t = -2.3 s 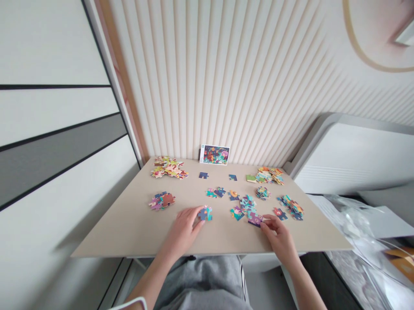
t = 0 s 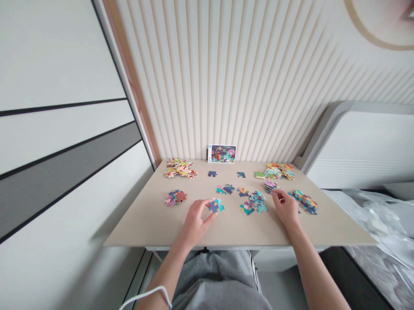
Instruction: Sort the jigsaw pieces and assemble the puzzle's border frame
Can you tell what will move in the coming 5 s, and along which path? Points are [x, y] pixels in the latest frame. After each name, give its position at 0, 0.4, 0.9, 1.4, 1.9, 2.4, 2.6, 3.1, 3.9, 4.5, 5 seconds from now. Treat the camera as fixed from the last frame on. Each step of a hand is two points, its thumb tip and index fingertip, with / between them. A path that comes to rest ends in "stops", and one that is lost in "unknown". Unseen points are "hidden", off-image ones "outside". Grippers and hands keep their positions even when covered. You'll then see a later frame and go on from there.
blue and teal jigsaw piece: [216, 206] [174, 196] [176, 196] stops
teal, pink and orange jigsaw piece: [247, 208] [247, 208] [246, 207] [238, 213] [237, 214] [271, 179] [272, 181] [270, 183] stops
light blue coral-patterned jigsaw piece: [257, 198] [257, 198] [257, 198] [257, 198] [257, 198] [257, 198] [257, 198] [255, 199] [246, 201] [235, 212] [235, 212]
left hand: [213, 213]/[214, 202] [176, 200]/[175, 193] [176, 202]/[173, 191] [175, 203]/[174, 193] [175, 204]/[175, 196] stops
right hand: [273, 193]/[271, 193] [272, 195]/[270, 193] [252, 215]/[250, 213] [241, 221]/[239, 208] [240, 222]/[237, 211] [273, 183]/[275, 179] [273, 183]/[276, 180] [254, 202]/[252, 194] [244, 207]/[240, 192] [253, 203]/[250, 195] [252, 202]/[249, 192]

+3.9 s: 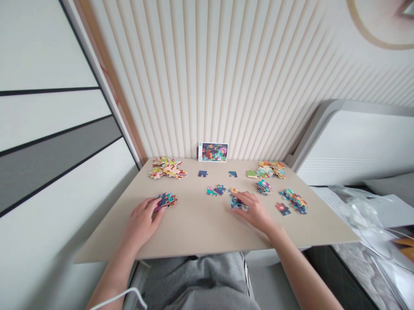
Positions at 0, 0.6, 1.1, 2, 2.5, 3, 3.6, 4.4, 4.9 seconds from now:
light blue coral-patterned jigsaw piece: [237, 203] [226, 214] [226, 214] [226, 214] [226, 214] [226, 214] [226, 214] hidden hidden
dark blue jigsaw piece with pink flower: hidden [244, 200] [242, 198] [228, 216] [229, 211] [231, 205] [250, 189] [263, 184] [263, 184]
right hand: [235, 210]/[232, 194] [245, 205]/[242, 196] [244, 204]/[241, 194] [231, 224]/[225, 208] [233, 217]/[229, 203] [234, 212]/[232, 200] [251, 197]/[251, 185] [248, 204]/[248, 198] [251, 205]/[248, 202]

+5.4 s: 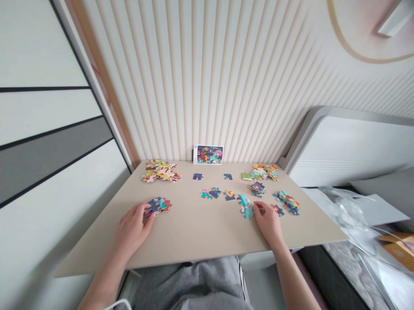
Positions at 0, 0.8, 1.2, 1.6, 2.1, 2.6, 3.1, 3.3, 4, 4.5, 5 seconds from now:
plain teal jigsaw piece: [248, 211] [247, 211] [245, 214] [193, 224] [185, 228] [184, 228] hidden hidden hidden hidden hidden
turquoise striped jigsaw piece: [243, 201] [243, 201] [243, 201] [243, 201] [217, 217] [182, 222] [178, 225] [175, 220] [160, 208] stops
navy jigsaw piece: [215, 192] [215, 192] [215, 192] [215, 192] [215, 192] [215, 192] [217, 194] [220, 191] [220, 191] [220, 193] [215, 204]
left hand: [153, 214]/[150, 207] [154, 213]/[152, 202] [155, 213]/[153, 201] [182, 230]/[192, 215] [182, 232]/[188, 224] [182, 233]/[191, 224] [179, 227]/[185, 214] [178, 223]/[181, 211] [167, 214]/[167, 201] [163, 213]/[157, 201] [164, 213]/[158, 201]
right hand: [255, 206]/[253, 205] [249, 218]/[249, 204] [245, 220]/[245, 207] [225, 210]/[223, 200] [214, 223]/[214, 209] [220, 202]/[218, 195] [220, 199]/[217, 187] [222, 196]/[220, 184] [222, 196]/[221, 184] [221, 197]/[220, 185] [214, 214]/[213, 193]

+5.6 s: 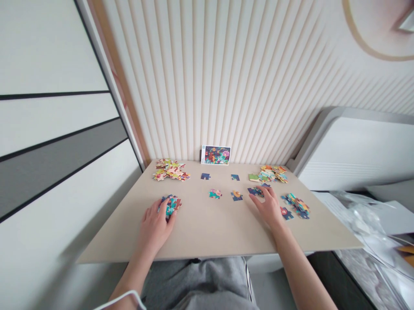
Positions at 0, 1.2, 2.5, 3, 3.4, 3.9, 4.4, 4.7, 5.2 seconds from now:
teal and pink jigsaw piece: [215, 194] [215, 194] [181, 203] [172, 197] stops
blue jigsaw piece with red flower: [286, 213] [286, 213] [285, 212] [255, 203] stops
orange and teal jigsaw piece: hidden hidden hidden hidden hidden [272, 210] [231, 218] [226, 222] [221, 224]
left hand: [173, 211]/[170, 200] [173, 211]/[170, 200] [178, 215]/[177, 203] [177, 214]/[176, 203] [175, 211]/[174, 201] [173, 207]/[173, 195] [215, 229]/[227, 216] [218, 230]/[226, 224] [218, 233]/[217, 229]
right hand: [250, 195]/[254, 187] [224, 200]/[221, 191] [283, 213]/[286, 206] [274, 203]/[276, 192] [290, 207]/[292, 202] [269, 211]/[268, 202] [239, 223]/[235, 211] [239, 222]/[236, 208] [242, 221]/[237, 211]

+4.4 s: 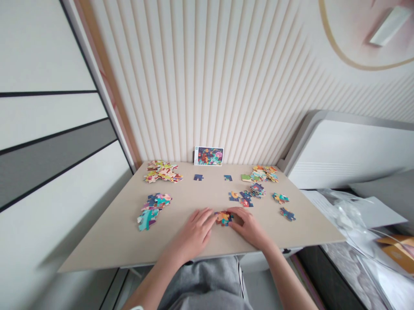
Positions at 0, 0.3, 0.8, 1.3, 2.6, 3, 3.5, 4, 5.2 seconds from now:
orange and teal jigsaw piece: [223, 218] [218, 223] [213, 225] [210, 222] [208, 224] [208, 225] [209, 227] [209, 222] [201, 216]
blue and red jigsaw piece: hidden [229, 217] [225, 220] [226, 219] [226, 218] [226, 219] [226, 217] [229, 213] [207, 219]
left hand: [207, 230]/[219, 217] [210, 231]/[218, 224] [210, 234]/[209, 230] [211, 231]/[207, 228] [207, 232]/[211, 217] [208, 233]/[211, 220] [209, 234]/[211, 219] [205, 227]/[210, 213] [203, 222]/[205, 209]
right hand: [231, 223]/[227, 211] [231, 222]/[228, 209] [233, 221]/[229, 211] [230, 224]/[227, 213] [231, 223]/[227, 214] [230, 223]/[227, 214] [231, 223]/[228, 213] [234, 220]/[230, 207] [268, 215]/[273, 204]

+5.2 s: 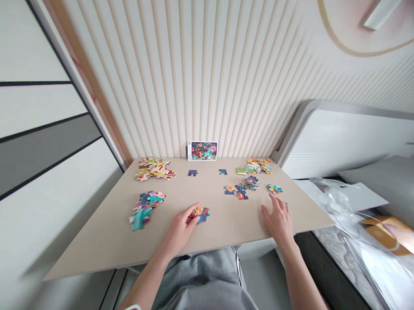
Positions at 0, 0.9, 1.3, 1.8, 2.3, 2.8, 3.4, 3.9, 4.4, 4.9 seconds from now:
blue and red jigsaw piece: [203, 214] [205, 216] [206, 217] [206, 224] [210, 226] [206, 224] [203, 226] [163, 207] [165, 208] hidden
dark blue jigsaw piece with orange tip: hidden [253, 208] [219, 222] [217, 220] [218, 223] hidden hidden hidden hidden hidden
left hand: [199, 217]/[201, 204] [199, 217]/[204, 214] [204, 226]/[209, 213] [207, 228]/[211, 212] [209, 230]/[216, 218] [207, 230]/[214, 221] [202, 229]/[208, 221] [165, 210]/[168, 206] [167, 214]/[170, 204] [169, 219]/[174, 210]
right hand: [264, 206]/[268, 195] [252, 214]/[255, 201] [255, 214]/[254, 203] [221, 227]/[220, 216] [221, 230]/[219, 226] [262, 193]/[259, 191] [276, 192]/[279, 186] [275, 190]/[278, 189] [284, 190]/[286, 186] [281, 189]/[281, 188]

